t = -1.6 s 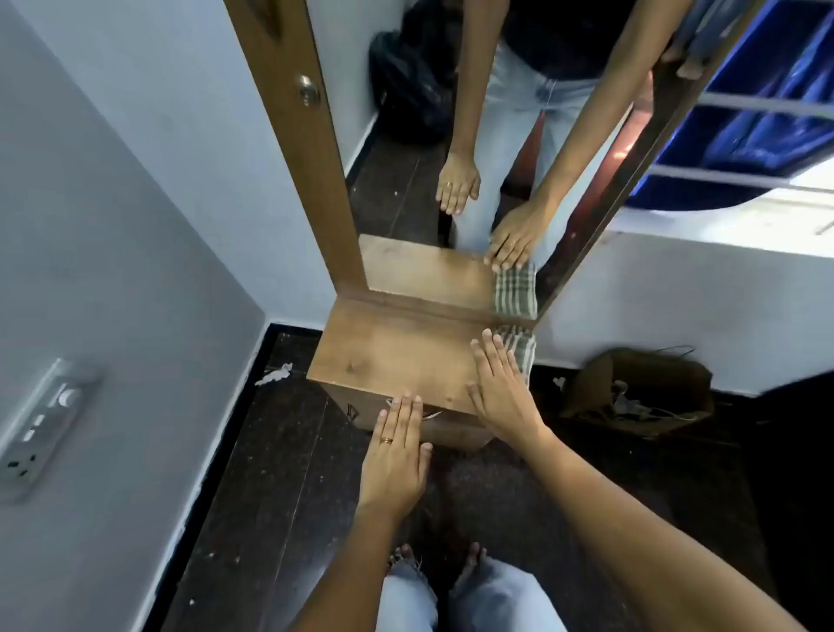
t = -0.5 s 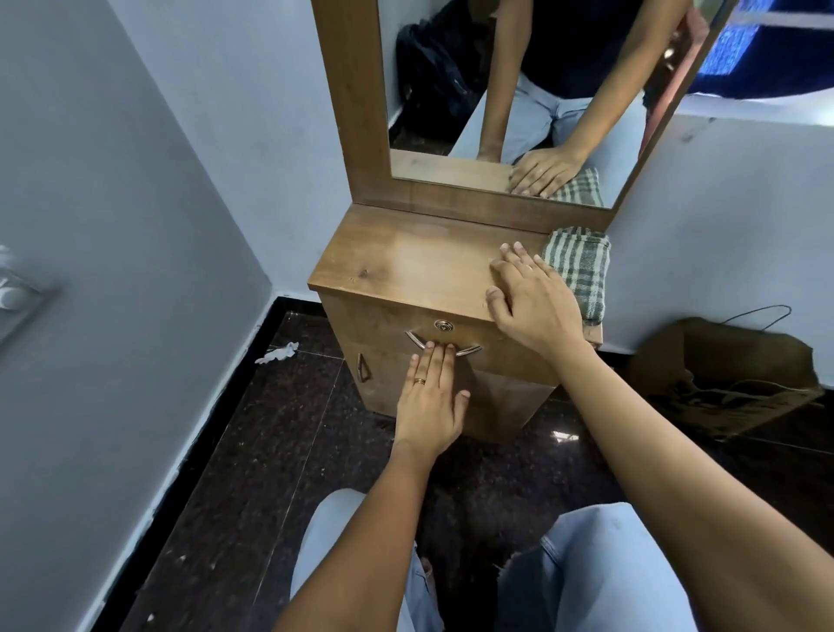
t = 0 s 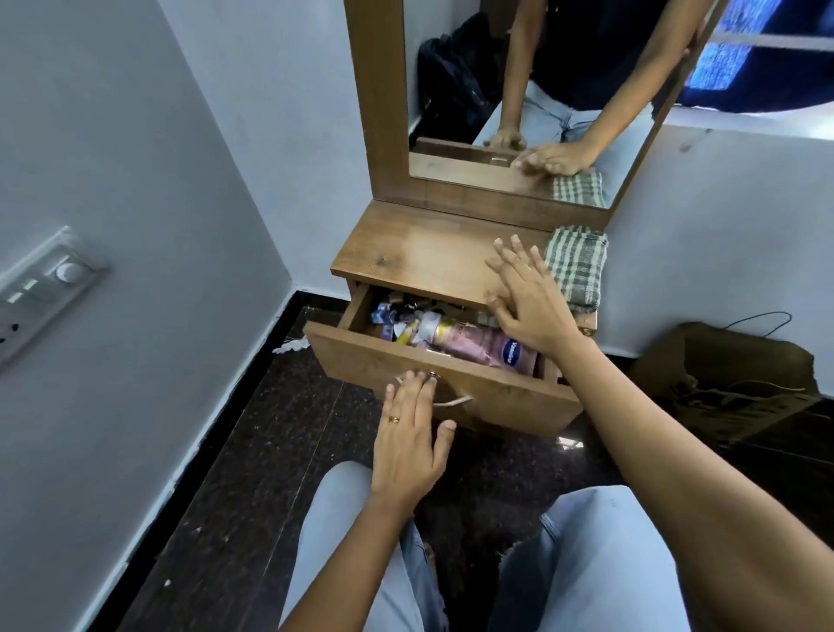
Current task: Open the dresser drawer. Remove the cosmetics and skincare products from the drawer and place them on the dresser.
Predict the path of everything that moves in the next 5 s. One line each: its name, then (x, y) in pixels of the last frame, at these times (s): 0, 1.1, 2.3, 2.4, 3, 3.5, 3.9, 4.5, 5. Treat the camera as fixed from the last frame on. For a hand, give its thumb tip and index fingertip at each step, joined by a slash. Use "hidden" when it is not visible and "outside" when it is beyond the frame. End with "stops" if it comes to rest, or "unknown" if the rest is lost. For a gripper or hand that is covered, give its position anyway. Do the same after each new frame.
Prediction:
wooden drawer with metal handle: (437, 378) (407, 480) stops
pink Vaseline lotion tube: (474, 343) (431, 424) (429, 362) (424, 363) (402, 148) (381, 154) stops
left hand: (449, 412)/(432, 378) (355, 356)/(342, 340) (358, 352)/(355, 339) (356, 351)/(350, 339) (352, 352)/(341, 337) (351, 352)/(343, 337) (351, 352)/(343, 336) (334, 349)/(329, 333) (326, 355)/(325, 346)
right hand: (489, 293)/(488, 261) (450, 444)/(463, 395) (427, 354)/(440, 325) (412, 366)/(429, 337) (374, 180)/(404, 157) (369, 196)/(396, 172) (373, 197)/(406, 163) (397, 394)/(388, 376) (393, 413)/(388, 376)

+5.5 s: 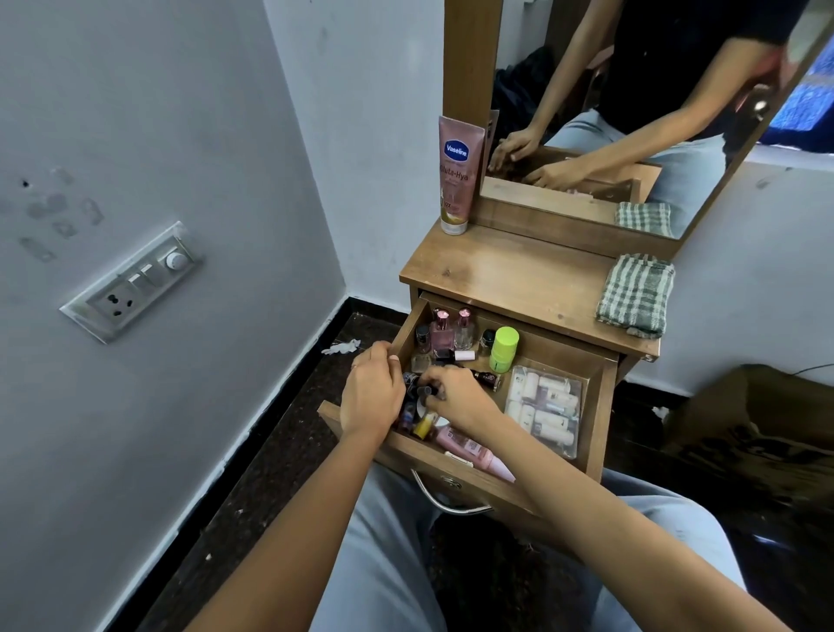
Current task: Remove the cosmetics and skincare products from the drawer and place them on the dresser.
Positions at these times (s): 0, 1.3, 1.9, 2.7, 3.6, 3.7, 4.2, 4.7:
pink perfume bottle: (442, 332) (441, 340) (487, 228) (482, 211) stops
clear perfume bottle with pink cap: (464, 331) (464, 331) (464, 331) (464, 331) (461, 314) (462, 314) (484, 259) (505, 229)
right hand: (428, 396)/(420, 380) (443, 349)/(443, 325) (486, 229)/(491, 212) (481, 226)/(505, 204) (468, 345)/(454, 320) (471, 348)/(453, 321) (486, 251)/(493, 230) (496, 244)/(509, 218)

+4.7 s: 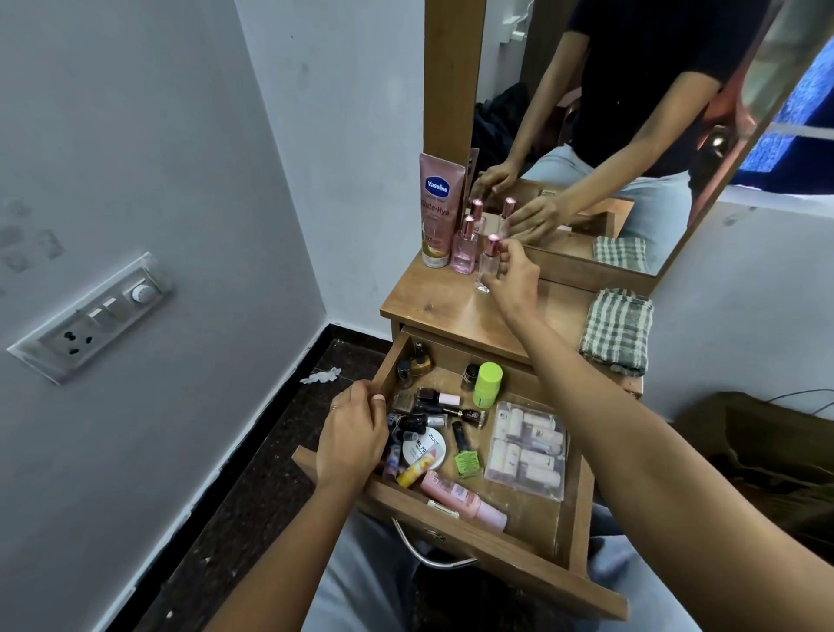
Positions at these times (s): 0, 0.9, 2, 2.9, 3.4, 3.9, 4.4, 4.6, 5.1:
clear perfume bottle with pink cap: (487, 265) (482, 249) stops
lime green cylindrical bottle: (487, 386) (487, 386) (469, 373) (503, 255) stops
mustard yellow nail polish with black cap: (420, 358) (420, 358) (420, 358) (420, 358) (420, 358) (420, 358) (415, 336) (418, 296) (425, 263)
right hand: (479, 278)/(492, 253) (489, 272)/(496, 260) (467, 378)/(469, 347) (502, 275)/(520, 231) (504, 285)/(532, 236) (448, 371)/(435, 344) (427, 340)/(420, 330) (425, 273)/(423, 265) (442, 236)/(430, 231)

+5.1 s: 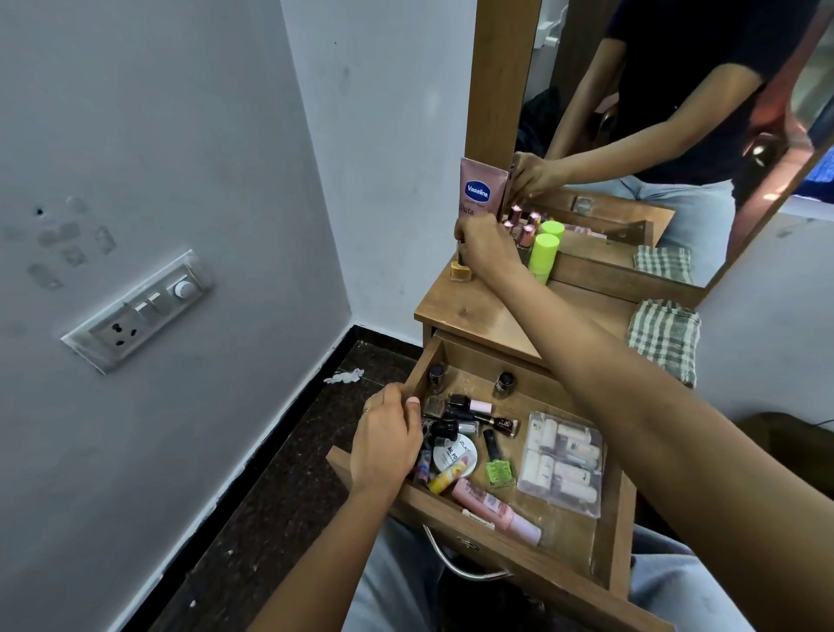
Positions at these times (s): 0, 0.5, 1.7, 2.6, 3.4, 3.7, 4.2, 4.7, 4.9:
small mauve nail polish with black cap: (437, 378) (437, 378) (487, 276) (481, 270) stops
round glitter nail polish with black cap: (504, 384) (504, 384) (504, 384) hidden (498, 378) (476, 388) (508, 276) (500, 272) (499, 273)
right hand: (480, 241)/(467, 235) (448, 313)/(441, 315) (483, 285)/(493, 268) (486, 352)/(487, 349) (496, 385)/(500, 368) (468, 390)/(468, 371) (506, 282)/(518, 266) (502, 285)/(508, 272) (507, 297)/(507, 284)

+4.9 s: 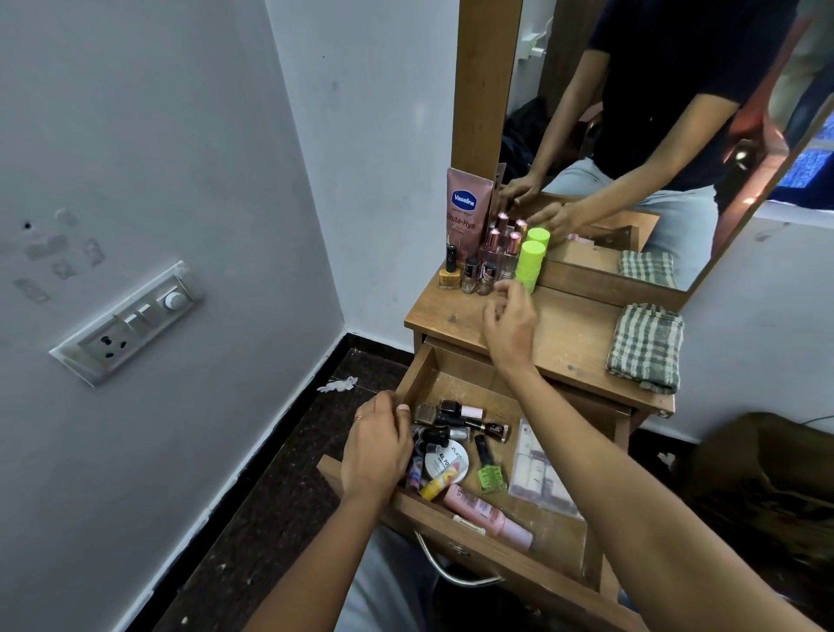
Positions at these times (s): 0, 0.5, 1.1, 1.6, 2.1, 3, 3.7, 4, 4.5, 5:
black nail polish with white cap: (463, 410) (463, 410) (507, 284) (506, 286) (501, 278) stops
dark brown nail polish with black cap: (490, 429) (490, 429) (490, 429) (490, 429) (490, 429) (484, 430) (523, 300) (520, 293) (517, 284) (516, 283)
left hand: (401, 401)/(398, 397) (402, 401)/(396, 394) (402, 401)/(398, 394) (401, 399)/(397, 394) (402, 400)/(399, 397) (401, 401)/(398, 393) (402, 400)/(399, 397) (401, 399)/(397, 393) (401, 400)/(397, 394) (396, 396)/(385, 380)
right hand: (494, 302)/(495, 290) (466, 410)/(463, 396) (502, 297)/(502, 284) (502, 300)/(508, 289) (499, 292)/(509, 284) (500, 434)/(485, 422) (520, 313)/(520, 292) (513, 306)/(519, 294) (517, 296)/(523, 287) (439, 420)/(436, 405)

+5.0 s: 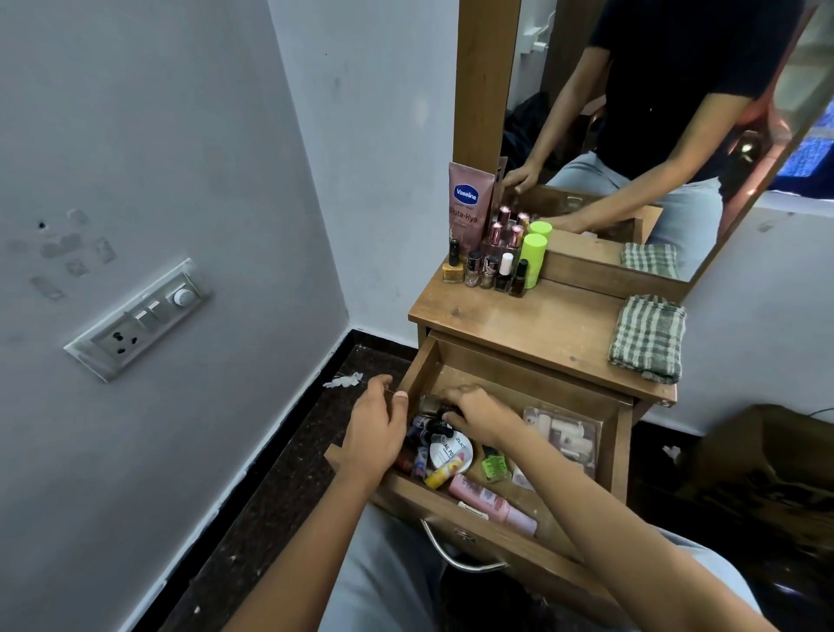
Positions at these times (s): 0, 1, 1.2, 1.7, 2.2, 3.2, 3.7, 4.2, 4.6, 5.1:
square gold nail polish with black cap: (431, 405) (455, 281) stops
silver nail polish with black cap: (459, 425) (459, 425) (459, 425) (459, 425) (459, 425) (450, 377) (482, 283) (475, 285) (471, 283) (467, 278)
left hand: (401, 389)/(390, 373) (382, 392)/(381, 388) (385, 392)/(383, 388) (384, 393)/(382, 390) (386, 393)/(382, 388) stops
right hand: (444, 413)/(441, 398) (461, 264)/(470, 267) (459, 274)/(464, 264) (459, 267)/(463, 253) (457, 267)/(469, 251) (453, 385)/(450, 390) (481, 290)/(487, 277) (469, 286)/(476, 277) (470, 288)/(478, 278) (435, 427)/(434, 418)

